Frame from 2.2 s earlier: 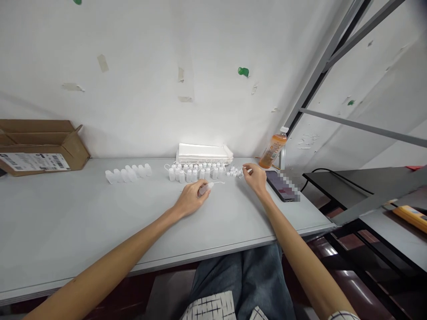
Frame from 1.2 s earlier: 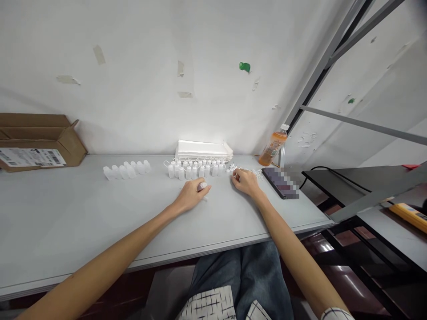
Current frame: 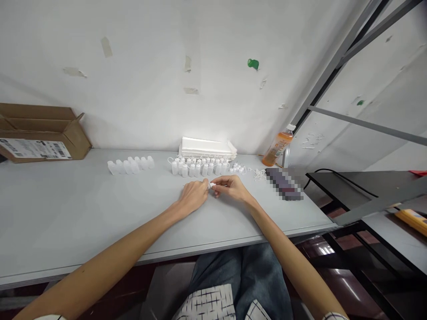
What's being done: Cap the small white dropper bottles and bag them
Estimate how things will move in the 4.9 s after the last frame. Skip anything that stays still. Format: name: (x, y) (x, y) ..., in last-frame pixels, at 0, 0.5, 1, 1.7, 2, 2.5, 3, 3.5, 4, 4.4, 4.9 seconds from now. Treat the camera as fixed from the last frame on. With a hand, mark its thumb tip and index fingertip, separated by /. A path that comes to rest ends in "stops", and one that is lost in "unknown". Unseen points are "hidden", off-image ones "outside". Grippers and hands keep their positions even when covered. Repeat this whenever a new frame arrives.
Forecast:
small white dropper bottle: (207, 186) (207, 186) (208, 187) (208, 188) hidden hidden hidden hidden (203, 183) (203, 182) (201, 178)
white pointed dropper cap: (212, 185) (212, 185) (211, 186) (211, 188) hidden hidden hidden hidden (206, 179) (204, 180) (201, 172)
left hand: (203, 189)/(204, 189) (203, 190)/(205, 191) (203, 190)/(204, 191) (204, 192)/(206, 194) (203, 192)/(205, 194) (203, 193)/(206, 192) (204, 192)/(207, 193) (205, 190)/(208, 191) (211, 172)/(205, 179) (209, 177)/(204, 181) (212, 179)/(207, 184)
right hand: (212, 187)/(211, 186) (214, 181)/(213, 187) (211, 187)/(210, 186) (210, 189)/(212, 193) (210, 185)/(218, 197) (210, 187)/(218, 199) (211, 187)/(219, 197) (211, 183)/(220, 196) (212, 186)/(212, 186) (209, 187)/(208, 189) (209, 190)/(209, 189)

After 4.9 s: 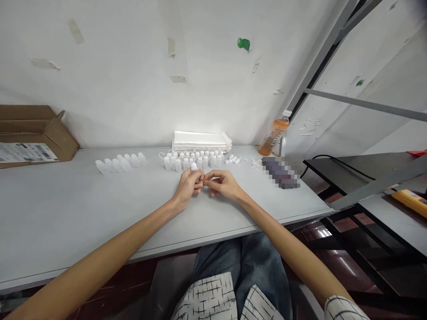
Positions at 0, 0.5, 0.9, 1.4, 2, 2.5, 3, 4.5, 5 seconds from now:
small white dropper bottle: (194, 172) (195, 173) (201, 176) (201, 178) (201, 178) (203, 181) (204, 178) (227, 155) hidden
white pointed dropper cap: (194, 165) (198, 168) (205, 174) (206, 175) (206, 176) (207, 180) (208, 176) (228, 150) hidden
left hand: (206, 172)/(201, 177) (205, 170)/(203, 175) (208, 175)/(208, 173) (207, 176)/(204, 182) (208, 176)/(203, 183) (208, 181)/(204, 183) (209, 178)/(210, 178) (214, 187)/(218, 180) (178, 156)/(179, 159)
right hand: (203, 183)/(203, 183) (209, 178)/(210, 177) (213, 173)/(211, 171) (212, 174)/(210, 173) (212, 174)/(211, 175) (212, 180)/(212, 176) (212, 177)/(214, 173) (230, 152)/(228, 153) (229, 150)/(227, 153)

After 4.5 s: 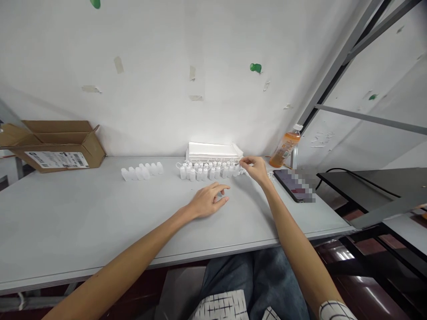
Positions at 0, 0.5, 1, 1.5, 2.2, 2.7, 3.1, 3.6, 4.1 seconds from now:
small white dropper bottle: hidden hidden hidden (141, 166) (182, 187) (200, 194) (210, 188) (212, 189) (221, 186)
thin white plastic cap tether: hidden hidden hidden hidden (253, 173) (227, 181) (217, 186) (217, 188) (227, 185)
left hand: (227, 198)/(230, 190) (195, 166)/(195, 169) (144, 166)/(143, 165) (151, 160)/(148, 160) (193, 179)/(196, 181) (210, 198)/(212, 191) (218, 191)/(223, 189) (220, 190)/(225, 191) (227, 188)/(223, 166)
right hand: (243, 163)/(240, 164) (241, 162)/(239, 164) (259, 160)/(256, 161) (273, 160)/(269, 160) (258, 171)/(256, 172) (227, 177)/(225, 176) (220, 187)/(216, 187) (217, 187)/(216, 186) (228, 186)/(222, 184)

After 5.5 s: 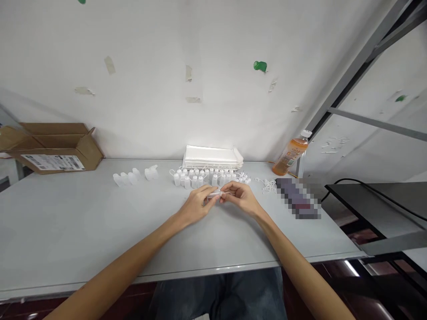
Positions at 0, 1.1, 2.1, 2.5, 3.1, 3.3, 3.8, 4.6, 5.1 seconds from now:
small white dropper bottle: (213, 194) (216, 198) (215, 195) (215, 196) (216, 195) (216, 196) (199, 182) (178, 169) (176, 166)
thin white plastic cap tether: (220, 193) (222, 197) (221, 195) (222, 195) (221, 194) (221, 196) (208, 175) hidden hidden
small white dropper bottle: hidden hidden hidden hidden hidden hidden (224, 194) (225, 186) (212, 182)
left hand: (217, 197)/(220, 192) (215, 199)/(225, 199) (212, 195)/(222, 193) (208, 198)/(224, 197) (216, 196)/(223, 191) (216, 198)/(224, 195) (207, 183)/(205, 178) (186, 166)/(180, 164) (184, 164)/(178, 162)
right hand: (221, 197)/(222, 192) (223, 198)/(221, 197) (223, 196)/(220, 194) (225, 196)/(221, 194) (221, 197)/(217, 192) (222, 198)/(219, 194) (230, 187)/(229, 188) (225, 190)/(226, 188) (211, 183)/(212, 180)

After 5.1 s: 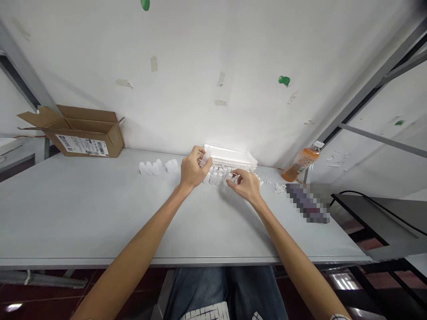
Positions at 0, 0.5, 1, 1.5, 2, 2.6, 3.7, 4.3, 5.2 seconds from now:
small white dropper bottle: (204, 159) (207, 160) (209, 164) (222, 177) (229, 194) (230, 194) (228, 194) (229, 195) hidden
white pointed dropper cap: hidden hidden hidden hidden hidden (259, 184) (235, 197) (235, 195) (237, 194)
left hand: (211, 159)/(206, 156) (213, 161)/(208, 157) (217, 163)/(213, 160) (228, 178)/(229, 175) (242, 193)/(226, 199) (239, 194)/(230, 198) (234, 185)/(228, 200) (233, 185)/(226, 200) (235, 189)/(228, 208)
right hand: (230, 180)/(231, 177) (228, 181)/(227, 172) (229, 176)/(232, 171) (250, 167)/(243, 167) (275, 179)/(271, 177) (261, 183)/(260, 186) (236, 200)/(233, 196) (236, 198)/(233, 194) (239, 188)/(244, 202)

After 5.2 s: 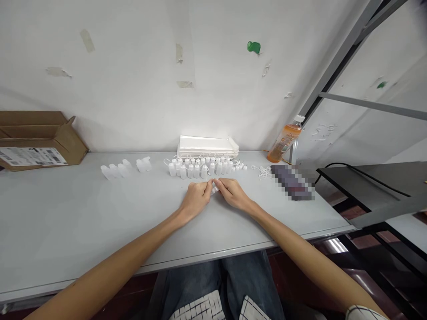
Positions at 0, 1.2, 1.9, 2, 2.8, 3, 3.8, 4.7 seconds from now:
left hand: (212, 181)/(207, 201) (211, 180)/(206, 199) (213, 179)/(206, 201) (212, 179)/(206, 201) (214, 179)/(205, 197) (213, 176)/(205, 195) (214, 176)/(203, 193) (212, 177)/(201, 194)
right hand: (215, 179)/(223, 193) (214, 190)/(213, 189) (218, 188)/(218, 185) (217, 193)/(216, 188) (215, 183)/(221, 198) (216, 184)/(218, 192) (214, 184)/(222, 193) (218, 183)/(225, 194)

